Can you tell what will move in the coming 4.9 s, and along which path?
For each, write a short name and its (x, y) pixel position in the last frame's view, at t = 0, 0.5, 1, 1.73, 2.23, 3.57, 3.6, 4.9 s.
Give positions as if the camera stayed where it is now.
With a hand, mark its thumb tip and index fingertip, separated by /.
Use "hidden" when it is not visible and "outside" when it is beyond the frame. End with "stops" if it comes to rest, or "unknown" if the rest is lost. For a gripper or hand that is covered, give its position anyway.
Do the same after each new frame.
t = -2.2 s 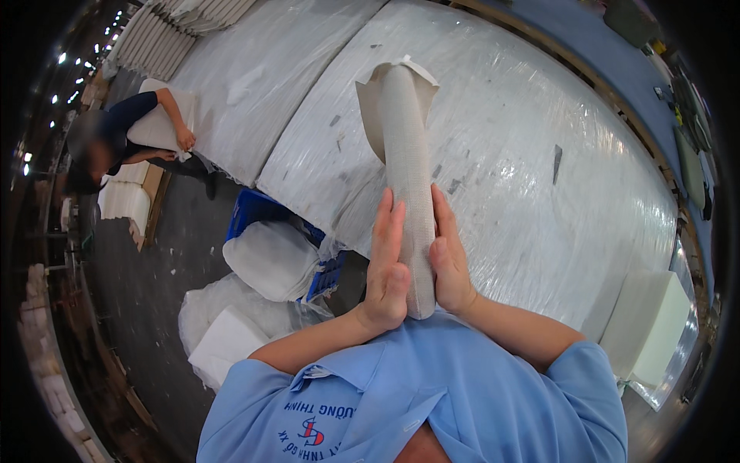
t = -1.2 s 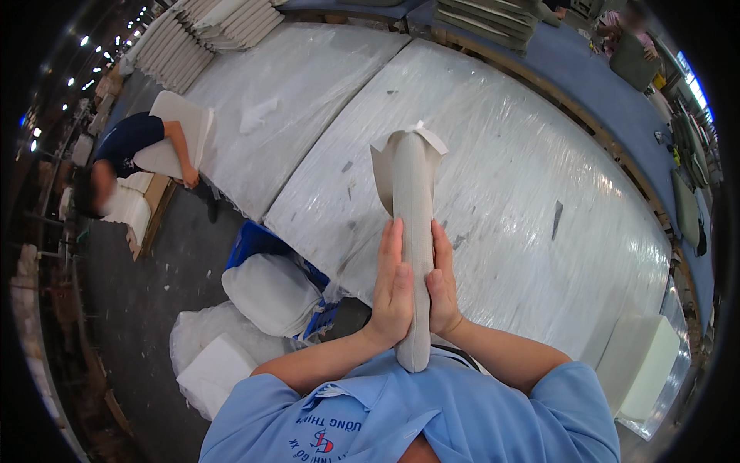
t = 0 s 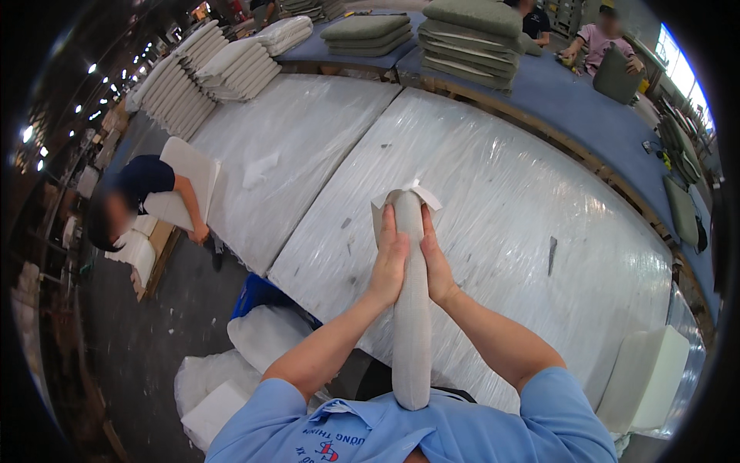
beige fabric-covered cushion: (412, 292) (408, 286) (411, 290) (413, 282) (408, 271) (429, 288) (435, 290) (408, 367)
left hand: (401, 231)/(387, 207) (406, 192)/(415, 177) (417, 183)/(427, 198) (420, 181)/(424, 193) (398, 169)/(404, 179) (400, 239)/(390, 225) (401, 262)/(389, 247) (358, 352)/(336, 343)
right hand: (429, 231)/(420, 204) (437, 189)/(436, 183) (422, 154)/(429, 179) (407, 150)/(418, 169) (473, 314)/(473, 317) (436, 245)/(456, 195) (451, 240)/(472, 194) (414, 302)/(410, 289)

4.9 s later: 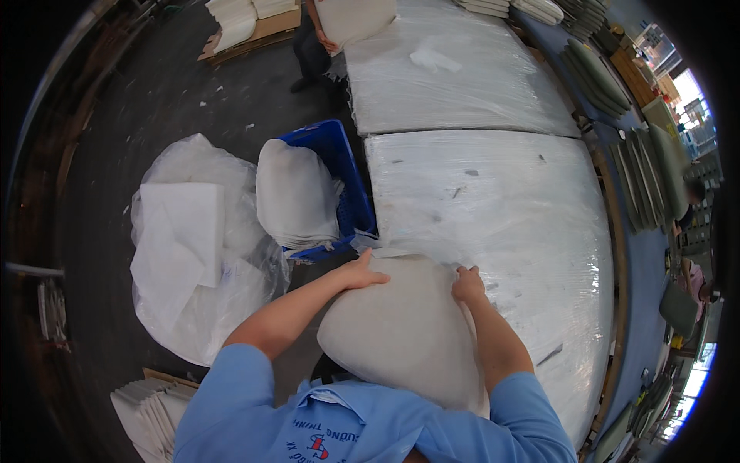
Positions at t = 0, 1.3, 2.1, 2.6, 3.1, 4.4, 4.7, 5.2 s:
beige fabric-covered cushion: (405, 326) (414, 318) (420, 322) (421, 318) (417, 314) stops
left hand: (390, 279)/(370, 250) (430, 262)/(429, 262) (431, 259)/(430, 258) (435, 259)/(433, 258) (404, 253)/(404, 251) stops
right hand: (455, 282)/(460, 269) (455, 262)/(452, 268) (468, 268)/(469, 273) (467, 268)/(470, 273) (473, 270)/(473, 276) (480, 274)/(480, 276) stops

